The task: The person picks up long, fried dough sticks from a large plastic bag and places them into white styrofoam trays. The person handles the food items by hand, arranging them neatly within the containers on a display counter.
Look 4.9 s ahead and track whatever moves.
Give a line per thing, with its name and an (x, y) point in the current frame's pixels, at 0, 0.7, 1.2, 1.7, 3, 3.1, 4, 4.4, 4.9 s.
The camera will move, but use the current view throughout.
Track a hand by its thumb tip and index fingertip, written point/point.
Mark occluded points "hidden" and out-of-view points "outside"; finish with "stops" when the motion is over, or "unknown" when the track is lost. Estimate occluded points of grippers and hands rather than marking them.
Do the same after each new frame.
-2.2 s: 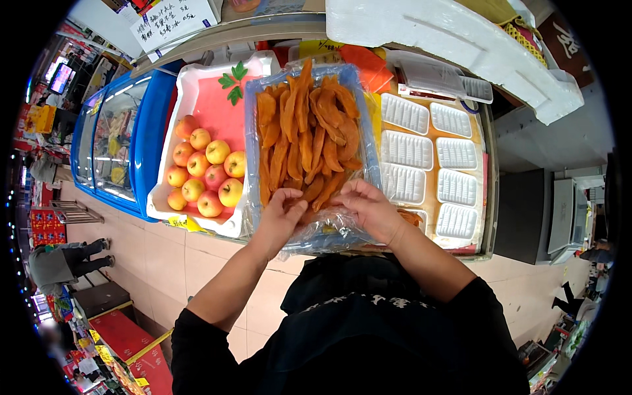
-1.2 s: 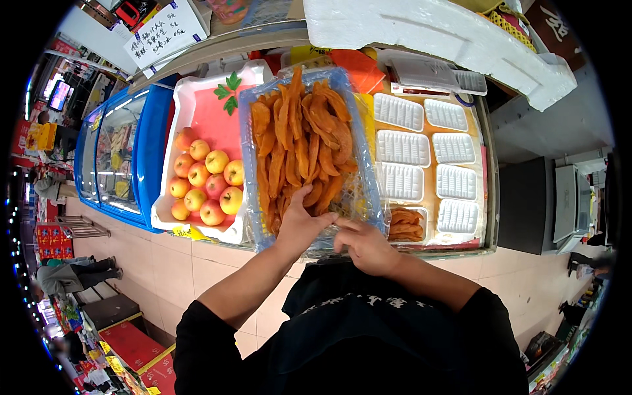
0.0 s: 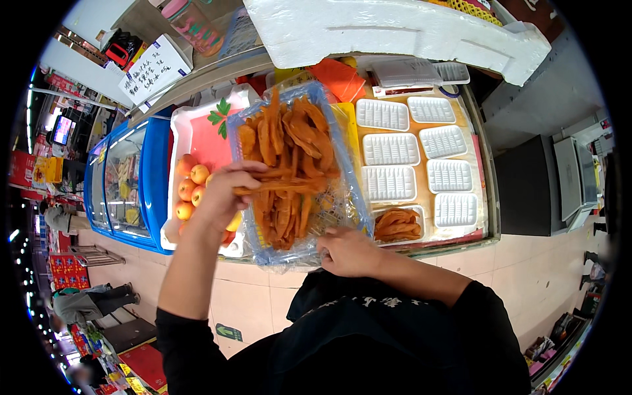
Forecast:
long orange fried stick: (281, 188) (373, 219) (447, 235) (484, 238) (465, 231) (465, 232) (481, 215) (465, 215) (453, 214)
short orange fried stick: (276, 175) (355, 195) (434, 212) (457, 211) (453, 216) stops
curved orange fried stick: hidden hidden (436, 232) (476, 233) (456, 225) (457, 225) (459, 223) stops
white styrofoam tray: (455, 210) (455, 210) (455, 210) (455, 210) (450, 222) stops
left hand: (256, 186)/(263, 171) (344, 240)/(346, 210) (408, 217)/(408, 212) (441, 217)/(435, 213) (432, 233)/(435, 222) (433, 233)/(434, 223) (437, 220)/(437, 214) (438, 219)/(443, 205) (432, 224)/(430, 212)
right hand: (329, 257)/(326, 250) (383, 197)/(363, 183) (444, 217)/(441, 213) (483, 221)/(477, 218) (462, 219)/(461, 220) (461, 220)/(460, 221) (495, 205)/(490, 209) (476, 210)/(473, 213) (457, 217)/(455, 224)

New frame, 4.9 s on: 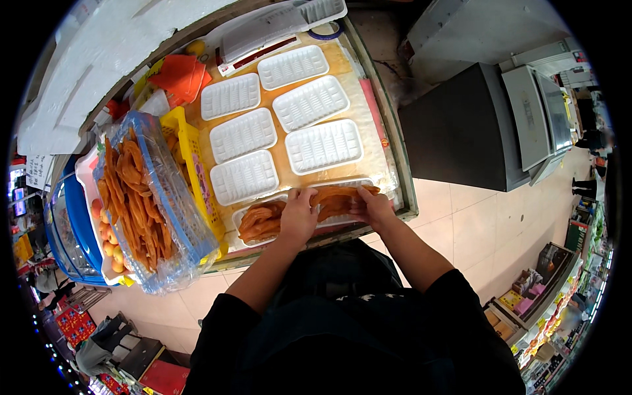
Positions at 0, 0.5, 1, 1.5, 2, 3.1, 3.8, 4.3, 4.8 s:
long orange fried stick: (344, 191) (343, 189) (342, 190) (341, 199) (340, 217) (346, 218) (354, 212) stops
left hand: (318, 207)/(313, 192) (312, 205)/(309, 190) (306, 204)/(306, 193) (306, 209)/(308, 198) (312, 222)/(314, 206) (328, 228)/(323, 221) (241, 270)/(238, 262) (147, 268)/(143, 263) (177, 254)/(156, 240)
right hand: (356, 189)/(356, 197) (371, 190)/(376, 185) (371, 192)/(375, 188) (373, 197)/(373, 191) (372, 212)/(372, 206) (365, 213)/(367, 208) (306, 219)/(299, 212) (278, 216)/(273, 207) (225, 225)/(215, 217)

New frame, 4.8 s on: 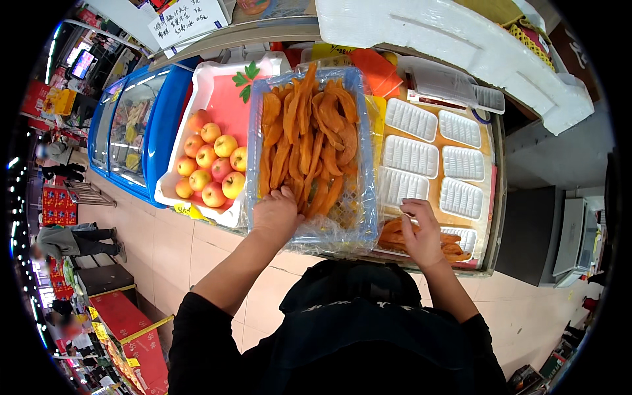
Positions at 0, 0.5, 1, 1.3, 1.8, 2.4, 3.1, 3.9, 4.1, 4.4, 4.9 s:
bunch of orange fried sticks: hidden hidden (281, 166) (279, 164) (284, 163) (274, 156) (329, 172) (356, 183) (358, 185) (360, 188) (415, 210)
curved orange fried stick: hidden hidden hidden hidden hidden hidden hidden (325, 148) (324, 156) (325, 160) (368, 172)
left hand: (301, 219)/(282, 192) (304, 216)/(278, 191) (301, 211)/(277, 193) (299, 212)/(280, 192) (291, 195)/(270, 182) (255, 144)/(259, 152) (326, 215)/(310, 184) (287, 191)/(272, 180) (285, 185)/(270, 170) (313, 184)/(303, 167) (368, 189)/(383, 175)
right hand: (403, 218)/(404, 207) (328, 224)/(328, 220) (330, 234)/(332, 232) (329, 233)/(328, 231) (331, 234)/(332, 230) (328, 236)/(331, 230) (339, 192)/(335, 180) (369, 189)/(355, 170) (372, 197)/(359, 174) (367, 202)/(359, 176) (430, 216)/(406, 186)

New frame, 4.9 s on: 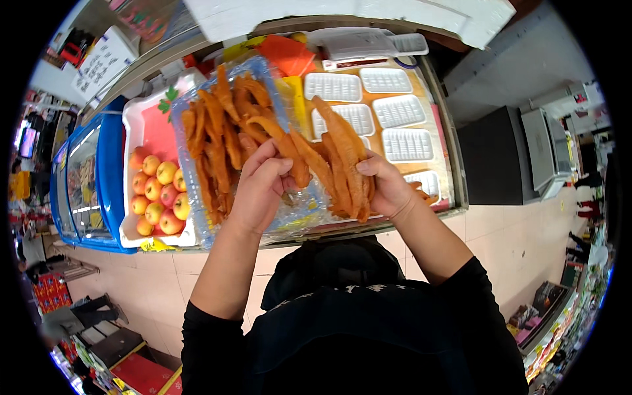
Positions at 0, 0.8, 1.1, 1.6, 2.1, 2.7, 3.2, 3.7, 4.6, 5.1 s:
bunch of orange fried sticks: (345, 166) (476, 187) (485, 200) (488, 210) (487, 211) (486, 208) (481, 205) (469, 199) stops
curved orange fried stick: (282, 145) (442, 150) (414, 178) (424, 190) (416, 189) (407, 188) (420, 188) hidden hidden hidden
small orange fried stick: hidden hidden hidden hidden hidden hidden hidden (457, 173) (417, 189) (433, 188)
left hand: (286, 161)/(299, 143) (448, 162)/(446, 153) (419, 185)/(413, 180) (422, 190)/(417, 182) (423, 188)/(413, 185) (402, 192)/(399, 183) (417, 189)/(413, 185) (460, 179)/(454, 168) (409, 197)/(409, 194) (429, 177)/(428, 172)
right hand: (360, 166)/(329, 147) (485, 192)/(471, 174) (495, 205)/(480, 189) (496, 216)/(481, 200) (496, 216)/(481, 201) (494, 213)/(480, 198) (490, 209)/(476, 194) (471, 204)/(463, 191) (476, 204)/(466, 192) (469, 200)/(461, 190)

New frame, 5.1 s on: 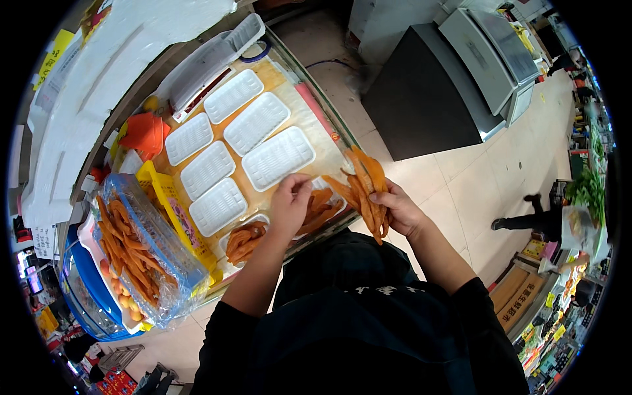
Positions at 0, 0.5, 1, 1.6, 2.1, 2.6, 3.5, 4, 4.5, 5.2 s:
bunch of orange fried sticks: (369, 194) (342, 201) (339, 201) (347, 197) (361, 195) (376, 172) (367, 173) stops
small bunch of orange fried sticks: hidden hidden (319, 208) (315, 208) (309, 196) (308, 186) (317, 187) stops
left hand: (309, 187)/(307, 181) (322, 218)/(329, 190) (316, 227)/(314, 193) (314, 226)/(310, 194) (313, 214)/(301, 195) (302, 194)/(305, 191) (317, 199)/(312, 189) (317, 202)/(311, 189) (321, 203)/(316, 189) (326, 203)/(319, 193)
right hand: (370, 196)/(361, 180) (337, 193)/(327, 187) (331, 199)/(324, 193) (339, 201)/(330, 188) (354, 202)/(349, 187) (367, 185)/(361, 170) (373, 164)/(358, 155) (376, 163)/(361, 154) (374, 164)/(360, 155) (372, 167)/(358, 157)

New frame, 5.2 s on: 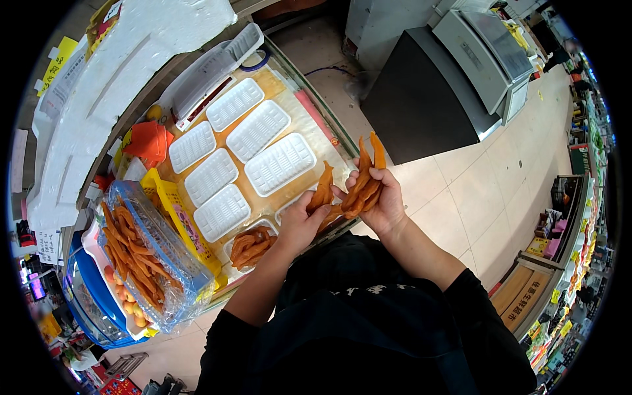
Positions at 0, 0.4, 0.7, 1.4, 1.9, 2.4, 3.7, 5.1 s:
bunch of orange fried sticks: (365, 179) (366, 176) (375, 174) (563, 334) (544, 347) (540, 191) (380, 191) (382, 191)
small bunch of orange fried sticks: (322, 193) (326, 193) (317, 191) (303, 195) (296, 195) (275, 199) (314, 211) (280, 167)
left hand: (328, 206)/(321, 197) (330, 207)/(326, 200) (320, 202)/(318, 200) (306, 204)/(304, 205) (305, 202)/(303, 203) (275, 204)/(280, 205) (304, 220)/(293, 211) (264, 175)/(260, 167)

